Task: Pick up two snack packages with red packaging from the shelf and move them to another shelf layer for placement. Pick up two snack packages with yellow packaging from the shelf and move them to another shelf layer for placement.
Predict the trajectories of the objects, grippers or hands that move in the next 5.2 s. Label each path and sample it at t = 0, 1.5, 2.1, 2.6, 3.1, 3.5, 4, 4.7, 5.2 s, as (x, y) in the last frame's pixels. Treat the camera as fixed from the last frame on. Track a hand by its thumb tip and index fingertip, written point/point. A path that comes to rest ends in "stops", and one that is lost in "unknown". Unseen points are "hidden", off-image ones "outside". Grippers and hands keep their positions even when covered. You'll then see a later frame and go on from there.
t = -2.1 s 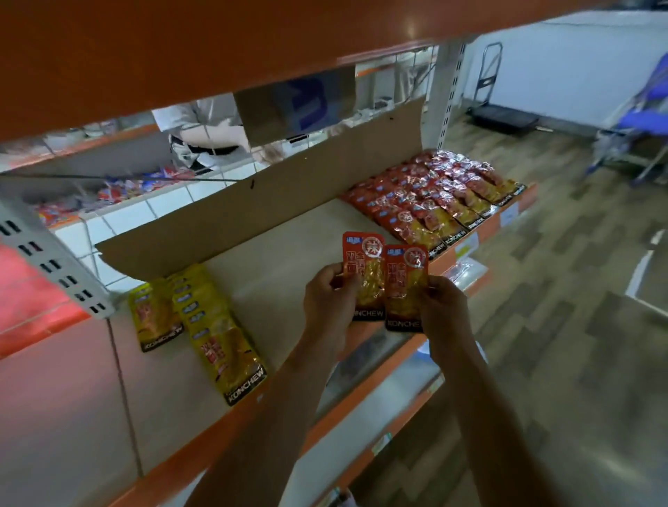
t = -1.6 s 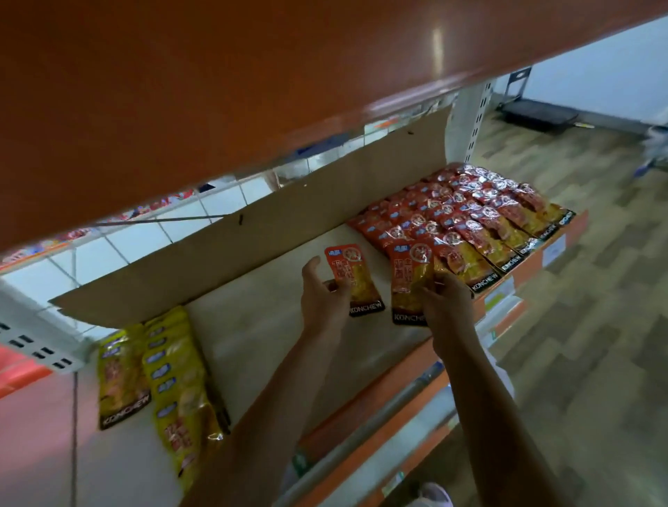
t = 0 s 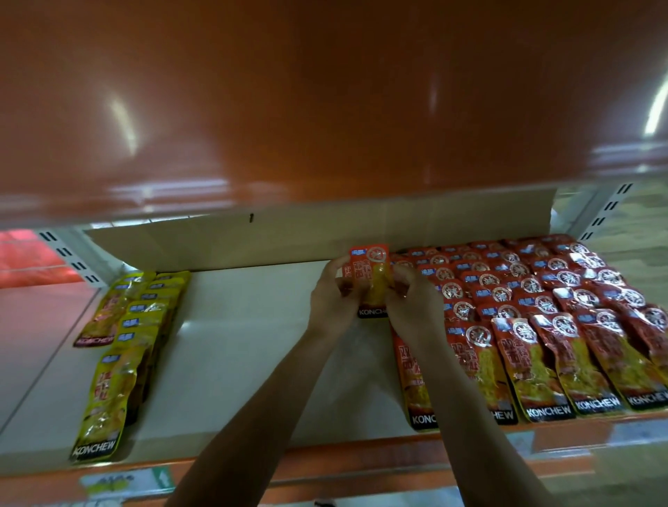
red snack packet: outside outside outside outside outside outside outside outside (67, 313)
red snack packet: outside outside outside outside outside outside outside (0, 323) (125, 302)
left hand: (364, 279)/(349, 255) (363, 300)/(360, 276) (324, 297)/(311, 270) (129, 329)/(121, 305) outside outside outside outside (71, 325)/(48, 281)
right hand: (389, 289)/(392, 267) (369, 299)/(369, 278) (336, 305)/(337, 286) (146, 337)/(149, 311) outside outside outside outside (57, 306)/(122, 292)

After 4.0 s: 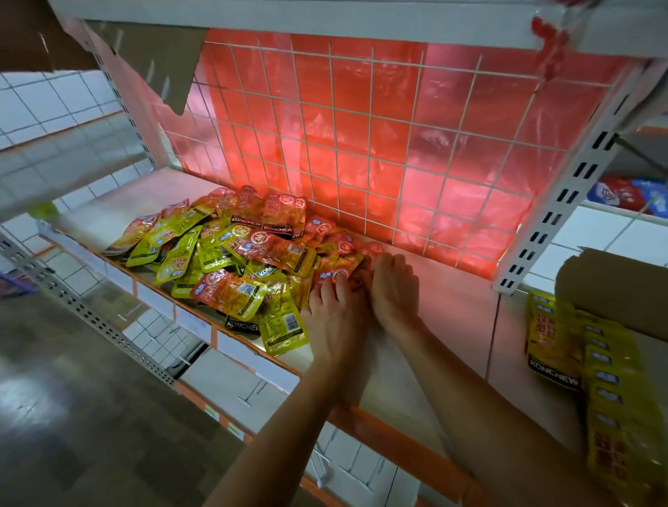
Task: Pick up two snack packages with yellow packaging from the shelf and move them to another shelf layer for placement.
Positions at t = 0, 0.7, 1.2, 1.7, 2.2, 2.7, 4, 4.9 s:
red snack packet: (334, 277) (396, 298) (596, 350) outside outside outside outside outside
red snack packet: (368, 259) (445, 298) (657, 366) outside outside outside outside outside
left hand: (355, 291)/(339, 274) (408, 287)/(400, 275) (602, 368)/(587, 304) outside outside outside outside outside
right hand: (371, 267)/(380, 262) (449, 298)/(450, 279) (647, 356)/(641, 346) outside outside outside outside outside

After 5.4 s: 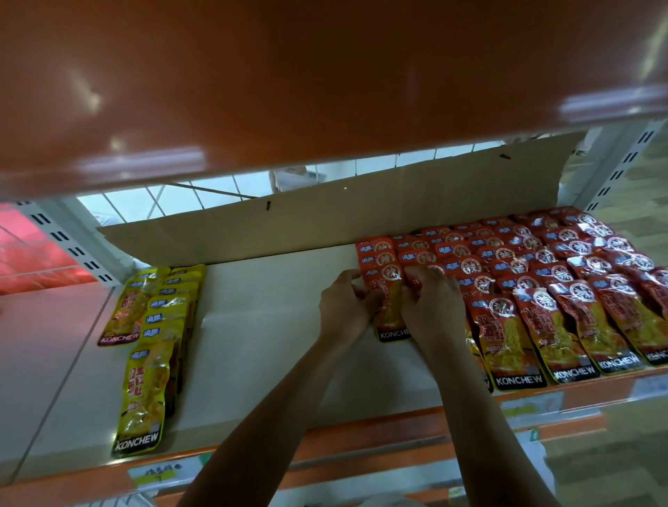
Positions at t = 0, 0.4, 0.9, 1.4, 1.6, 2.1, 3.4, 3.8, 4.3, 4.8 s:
yellow snack packet: hidden hidden outside outside outside outside outside (85, 334) (125, 321) (133, 316)
yellow snack packet: hidden hidden outside outside outside outside (39, 334) (123, 323) (168, 318) (168, 316)
left hand: (379, 285)/(360, 268) (338, 284)/(329, 270) (182, 318)/(175, 303) outside outside outside outside (72, 326)/(78, 320) (107, 314)/(113, 311) (116, 309)/(115, 306)
right hand: (405, 281)/(404, 266) (358, 289)/(359, 272) (195, 323)/(196, 302) outside outside outside (30, 331)/(44, 322) (119, 309)/(135, 307) (168, 315)/(180, 304) (170, 313)/(177, 301)

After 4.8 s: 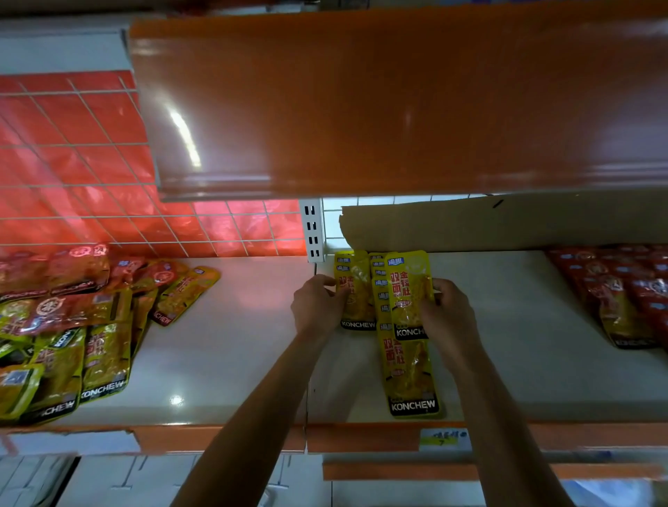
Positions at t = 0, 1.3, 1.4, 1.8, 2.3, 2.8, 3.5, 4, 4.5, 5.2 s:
yellow snack packet: (356, 292) (351, 273) stops
yellow snack packet: (409, 295) (352, 313) (353, 313) (358, 315) (346, 298) stops
yellow snack packet: (142, 317) (142, 317) (142, 317) (142, 317) (142, 317) (142, 317) (173, 323) (165, 330) (168, 329) (323, 326)
yellow snack packet: (187, 294) (187, 294) (187, 294) (187, 294) (187, 294) (187, 294) (206, 290) (225, 302) (232, 302) (357, 297)
left hand: (345, 283)/(334, 280) (345, 293)/(336, 288) (346, 293)/(336, 289) (349, 295)/(333, 291) (279, 311)/(263, 296) (154, 333)/(111, 328) (168, 339)/(154, 337) (186, 333)/(134, 321) (161, 327)/(133, 309) (303, 317)/(308, 321)
right hand: (419, 292)/(416, 283) (379, 304)/(378, 282) (377, 302)/(378, 281) (374, 301)/(376, 280) (303, 325)/(299, 302) (196, 323)/(195, 315) (192, 310)/(196, 302) (207, 306)/(244, 285) (236, 313)/(257, 297) (368, 305)/(370, 303)

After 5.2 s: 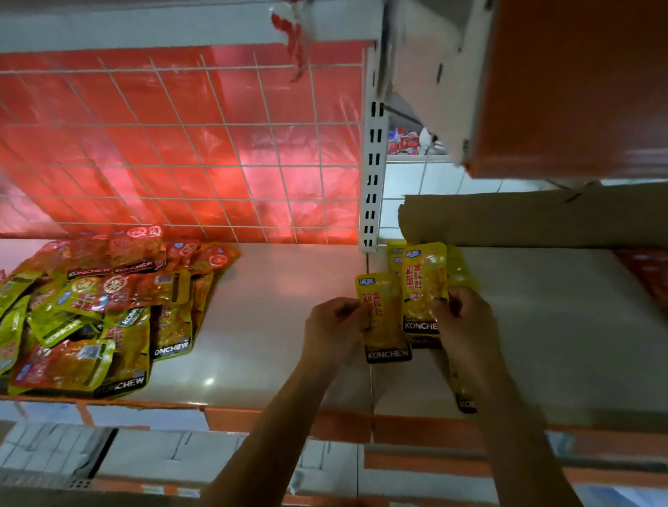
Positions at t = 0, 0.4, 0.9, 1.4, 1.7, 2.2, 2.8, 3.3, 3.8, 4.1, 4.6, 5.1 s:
yellow snack packet: (382, 317) (410, 322) (404, 322) (413, 291) (413, 291) (413, 291) (413, 291) (413, 291) (413, 291) hidden hidden hidden
yellow snack packet: (424, 290) (454, 310) (435, 324) (411, 339) (413, 343) (420, 341) (422, 341) (415, 344) stops
yellow snack packet: (126, 352) (126, 352) (126, 352) (126, 352) (126, 352) (126, 352) (126, 352) (126, 352) (126, 352) (126, 352) (152, 333) (235, 335)
yellow snack packet: (173, 326) (173, 326) (173, 326) (173, 326) (173, 326) (173, 326) (173, 326) (173, 326) (173, 326) (173, 326) (190, 309) (272, 299)
red and orange snack packet: (145, 290) (145, 290) (145, 290) (145, 290) (145, 290) (145, 290) (145, 290) (145, 290) (145, 290) (145, 290) (145, 290) (221, 288)
left hand: (364, 307)/(370, 311) (396, 308)/(394, 307) (399, 294)/(401, 299) (395, 321)/(392, 320) (396, 325)/(391, 326) (405, 320)/(395, 323) (411, 315)/(400, 305) (385, 310)/(371, 296) (230, 328)/(211, 311) (145, 339)/(107, 330) (169, 331)/(126, 310) (231, 313)/(228, 308)
right hand: (434, 298)/(434, 296) (464, 320)/(466, 312) (442, 334)/(444, 325) (461, 336)/(500, 319) (456, 340)/(486, 320) (456, 337)/(484, 315) (462, 330)/(487, 308) (405, 315)/(426, 297) (240, 326)/(252, 301) (174, 321)/(193, 302) (183, 314)/(206, 299) (280, 302)/(291, 292)

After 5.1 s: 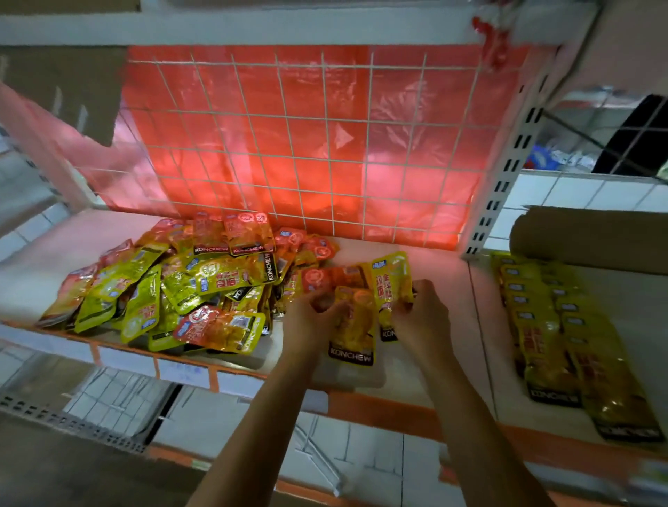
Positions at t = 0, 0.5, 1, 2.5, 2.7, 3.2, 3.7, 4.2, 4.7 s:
yellow snack packet: (353, 325) (476, 336) (556, 381) stops
yellow snack packet: (390, 295) (544, 305) (608, 322) (480, 289) stops
red and orange snack packet: (334, 278) (338, 280) (338, 280) (338, 280) (338, 280) (338, 280) (338, 280) (336, 281) (357, 269)
left hand: (346, 304)/(342, 299) (458, 318)/(455, 315) (534, 353)/(526, 345) (481, 290)/(467, 270) (483, 294)/(470, 274) (483, 287)/(470, 269) (387, 279)/(379, 261) (288, 273)/(279, 263) (301, 261)/(283, 246)
right hand: (397, 298)/(405, 290) (554, 311)/(559, 301) (616, 332)/(622, 318) (528, 294)/(531, 268) (525, 292)/(525, 268) (513, 292)/(516, 270) (412, 290)/(410, 265) (341, 283)/(336, 269) (332, 275)/(345, 267)

